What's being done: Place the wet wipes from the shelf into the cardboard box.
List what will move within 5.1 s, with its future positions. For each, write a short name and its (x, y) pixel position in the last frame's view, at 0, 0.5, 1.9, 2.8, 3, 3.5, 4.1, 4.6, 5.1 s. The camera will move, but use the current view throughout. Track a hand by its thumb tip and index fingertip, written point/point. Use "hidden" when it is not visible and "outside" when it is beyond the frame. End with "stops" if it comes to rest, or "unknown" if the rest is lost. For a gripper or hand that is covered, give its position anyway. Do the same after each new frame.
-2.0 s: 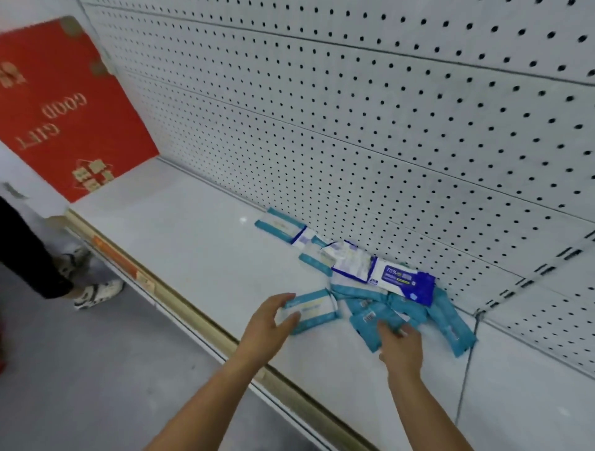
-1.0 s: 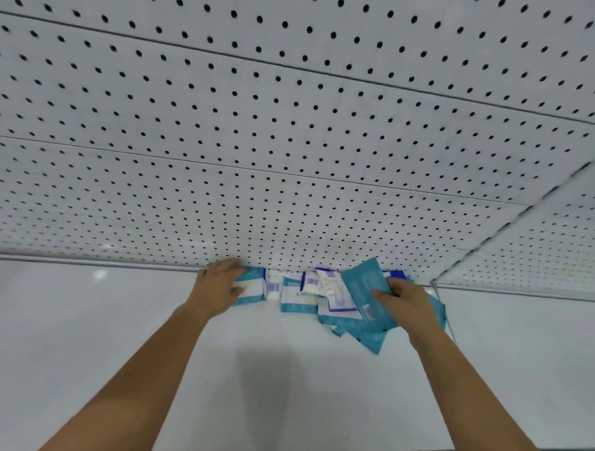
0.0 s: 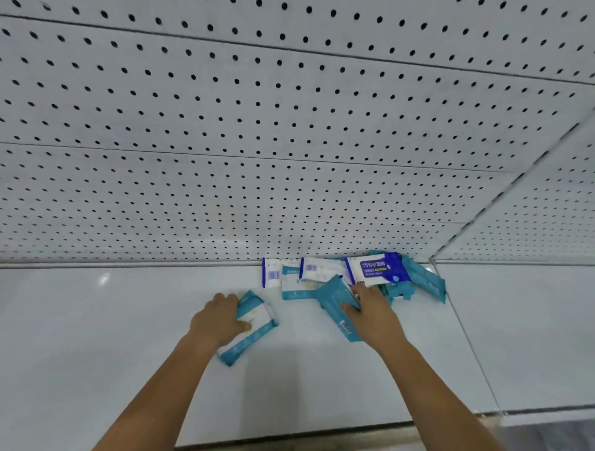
teal wipe packs with white stripe: (248, 327) (313, 354) outside outside outside outside outside outside outside
teal wipe packs with barcode: (341, 308) (411, 368) outside hidden outside outside outside outside outside
left hand: (251, 321)/(237, 305) (302, 336)/(296, 327) outside outside outside outside outside outside outside
right hand: (344, 303)/(348, 294) (404, 350)/(405, 346) outside unknown

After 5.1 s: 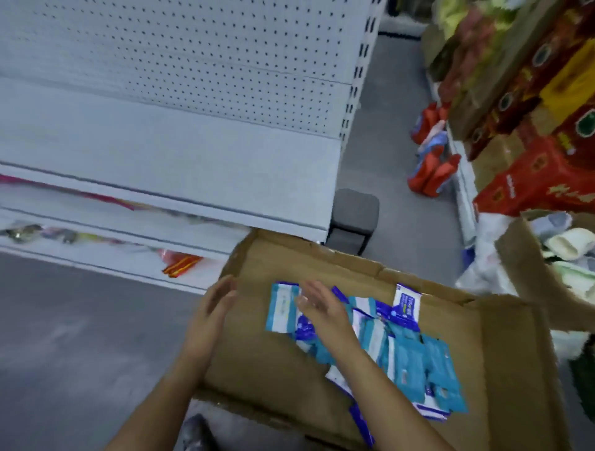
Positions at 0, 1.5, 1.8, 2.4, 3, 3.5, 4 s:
left hand: (235, 290)/(235, 277) outside outside outside outside outside outside
right hand: (297, 300)/(302, 281) outside outside outside outside outside outside

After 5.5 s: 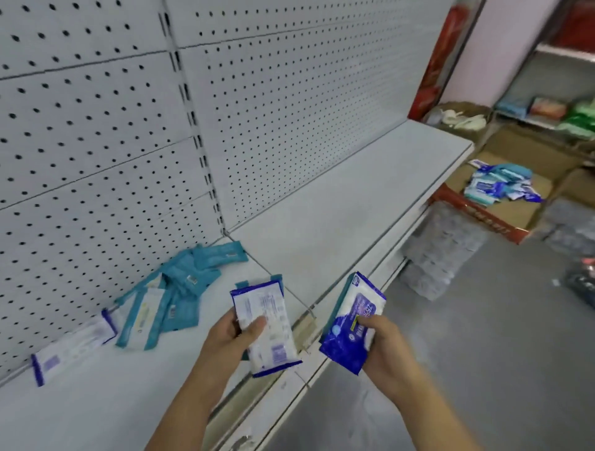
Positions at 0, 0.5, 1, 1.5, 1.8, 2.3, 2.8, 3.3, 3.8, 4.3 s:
white wipe packs with blue edges: (266, 328) (451, 311) (518, 264) (577, 224) outside (587, 171) (573, 156) (526, 175) (516, 199) hidden
blue and white alcohol wipe packs: (353, 322) (540, 331) (589, 289) outside outside outside outside (558, 166) (539, 187) (589, 156)
left hand: (264, 320)/(264, 307) (457, 307)/(452, 292) (528, 256)/(518, 248) (586, 217)/(579, 212) outside (594, 165)/(585, 162) (577, 150)/(572, 148) (530, 170)/(524, 170) (513, 190)/(503, 194) (569, 159)/(544, 162)
right hand: (351, 325)/(345, 311) (547, 336)/(549, 317) outside outside outside outside outside (555, 169)/(551, 171) (530, 183)/(525, 180) (559, 165)/(549, 155)

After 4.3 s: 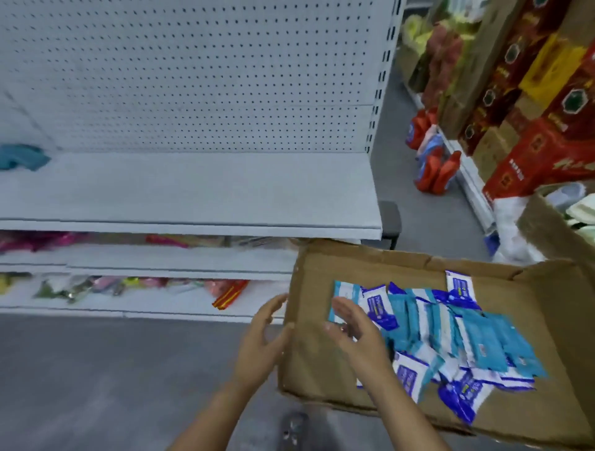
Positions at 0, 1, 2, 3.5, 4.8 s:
teal wipe packs with barcode: (23, 159) (23, 159) (23, 159) outside outside
left hand: (294, 322)/(285, 296) outside outside outside outside
right hand: (324, 329)/(331, 301) outside outside outside/(1, 152) outside

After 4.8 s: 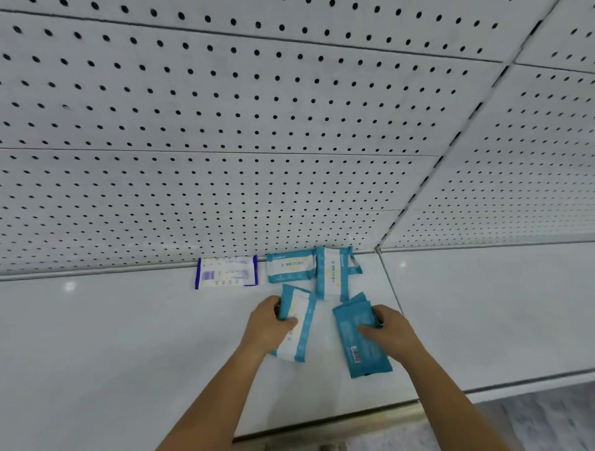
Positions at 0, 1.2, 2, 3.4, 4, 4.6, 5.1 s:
teal wipe packs with white stripe: (295, 324) outside outside outside outside hidden hidden
teal wipe packs with barcode: (363, 337) outside outside outside outside hidden hidden
left hand: (295, 315)/(288, 303) outside outside outside outside outside outside
right hand: (357, 325)/(363, 317) outside outside outside outside outside outside

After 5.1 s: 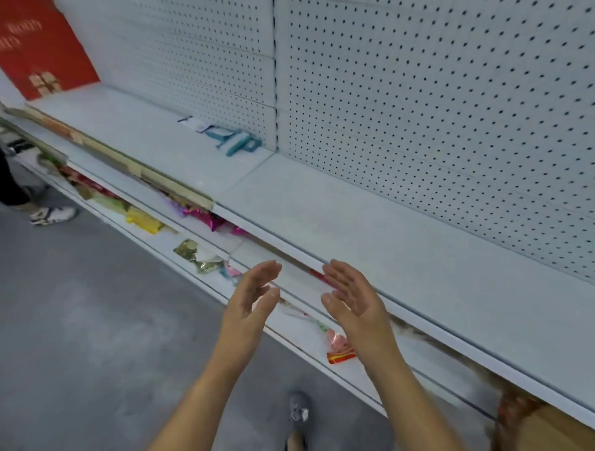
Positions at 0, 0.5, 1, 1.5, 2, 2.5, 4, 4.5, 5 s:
white wipe packs with blue edges: (195, 124) (195, 124) (195, 124) (195, 124) (195, 122) (194, 133) (221, 151) (195, 263) outside
teal wipe packs with white stripe: (235, 142) (235, 142) (235, 142) (235, 142) (234, 143) (242, 140) (212, 183) (115, 347) outside
left hand: (278, 286)/(278, 264) (203, 170)/(205, 159) (170, 134)/(174, 127) (181, 129)/(186, 126) (184, 121)/(192, 114) (186, 129)/(191, 118) (205, 138)/(218, 134) (168, 247)/(185, 249) (236, 436)/(260, 444)
right hand: (322, 295)/(330, 262) (243, 168)/(246, 149) (201, 144)/(208, 133) (219, 142)/(225, 141) (225, 138)/(241, 140) (240, 131)/(247, 131) (202, 176)/(213, 180) (100, 337)/(116, 347) outside

